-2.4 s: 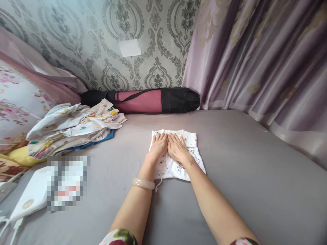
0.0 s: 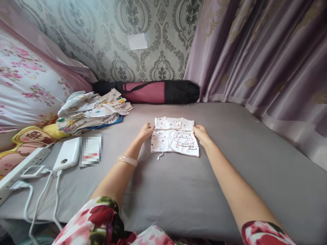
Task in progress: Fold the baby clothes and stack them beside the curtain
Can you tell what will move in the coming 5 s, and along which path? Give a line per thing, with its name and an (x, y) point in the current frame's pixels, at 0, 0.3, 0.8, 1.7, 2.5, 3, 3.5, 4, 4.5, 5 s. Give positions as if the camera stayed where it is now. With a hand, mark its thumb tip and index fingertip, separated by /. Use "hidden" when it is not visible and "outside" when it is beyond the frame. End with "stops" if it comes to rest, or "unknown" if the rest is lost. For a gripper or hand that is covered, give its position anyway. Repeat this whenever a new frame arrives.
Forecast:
white dotted baby shirt: (174, 136) (174, 136) (174, 136) (175, 126) stops
left hand: (155, 125)/(151, 123) (155, 139)/(149, 134) (155, 152)/(158, 145) (157, 120)/(159, 121) (158, 119)/(158, 123) (157, 117)/(155, 118) (171, 125)/(171, 123) (168, 124)/(165, 120) (162, 123)/(158, 119) (165, 121)/(162, 117)

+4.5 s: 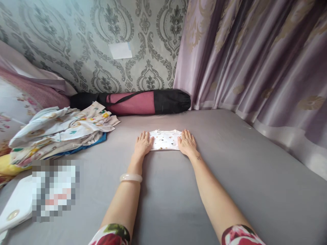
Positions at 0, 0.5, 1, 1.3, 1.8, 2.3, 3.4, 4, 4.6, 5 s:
left hand: (153, 138)/(148, 133) (156, 136)/(152, 131) (157, 137)/(152, 132) (162, 138)/(158, 132) (161, 138)/(159, 133) (135, 141)/(132, 138) stops
right hand: (179, 138)/(182, 132) (176, 136)/(179, 130) (176, 136)/(179, 130) (170, 139)/(172, 132) (168, 137)/(170, 132) (160, 139)/(162, 134) (147, 139)/(151, 133) (139, 140)/(144, 133) (144, 139)/(146, 133) (146, 140)/(147, 133)

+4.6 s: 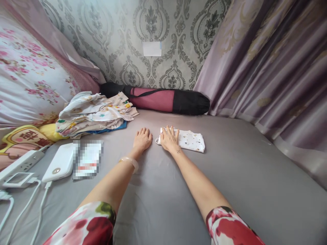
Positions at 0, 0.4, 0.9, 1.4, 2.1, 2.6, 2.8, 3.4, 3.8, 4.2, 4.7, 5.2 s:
white dotted baby shirt: (182, 140) (181, 139) (181, 140) (180, 139) (175, 138) (179, 139) (179, 139) (183, 130) (185, 149) (180, 159) stops
left hand: (151, 134)/(149, 130) (151, 134)/(149, 130) (151, 135)/(149, 130) (151, 135)/(149, 130) (162, 129)/(160, 125) (170, 132)/(169, 130) (169, 132)/(167, 130) (168, 122)/(169, 120) (165, 146)/(168, 146) (153, 166)/(164, 166) (177, 157)/(179, 150) (178, 157)/(173, 148)
right hand: (161, 134)/(162, 128) (162, 135)/(163, 129) (172, 136)/(173, 131) (181, 137)/(181, 132) (190, 138)/(193, 133) (193, 136)/(193, 133) (195, 136)/(193, 135) (207, 131)/(204, 129) (214, 157)/(202, 152) (213, 173)/(199, 170) (182, 158)/(178, 148) (185, 158)/(184, 148)

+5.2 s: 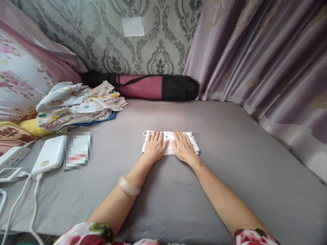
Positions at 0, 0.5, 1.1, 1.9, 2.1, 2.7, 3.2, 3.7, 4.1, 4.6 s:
left hand: (167, 141)/(163, 133) (159, 139)/(154, 132) (159, 139)/(156, 132) (164, 141)/(161, 134) (164, 141)/(161, 133) (169, 144)/(167, 135) (153, 135)/(157, 129) (146, 133)/(148, 128) (141, 132)/(142, 127) (140, 132)/(139, 127)
right hand: (174, 141)/(174, 133) (182, 140)/(185, 133) (183, 140)/(185, 132) (177, 141)/(178, 133) (178, 141)/(178, 133) unknown

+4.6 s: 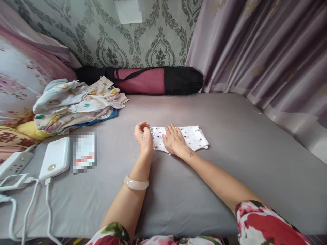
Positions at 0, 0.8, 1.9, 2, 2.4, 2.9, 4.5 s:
left hand: (147, 129)/(146, 124) (145, 129)/(144, 124) (148, 128)/(147, 123) (148, 128)/(148, 124) (151, 129)/(152, 124) (154, 130)/(155, 125) (156, 131)/(153, 130)
right hand: (163, 135)/(166, 127) (156, 135)/(159, 127) (161, 137)/(162, 128) (161, 137)/(162, 128) (169, 134)/(170, 125) (172, 135)/(172, 127) (187, 134)/(188, 127)

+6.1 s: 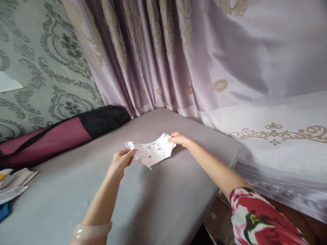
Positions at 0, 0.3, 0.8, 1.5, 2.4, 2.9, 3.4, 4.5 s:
white dotted baby shirt: (152, 151) (175, 134) (189, 125) (187, 128) (186, 128) (184, 130) (150, 145) (150, 145)
left hand: (137, 149)/(135, 155) (164, 136)/(162, 140) (179, 131)/(177, 133) (177, 139)/(177, 140) (158, 164)/(157, 165) (139, 180)/(140, 182) (97, 199)/(99, 205) outside
right hand: (169, 142)/(169, 142) (188, 129)/(188, 129) (199, 121)/(198, 120) (198, 124)/(196, 122) (178, 129)/(180, 125) (173, 136)/(172, 132) (150, 147)/(152, 141) (108, 183)/(109, 172)

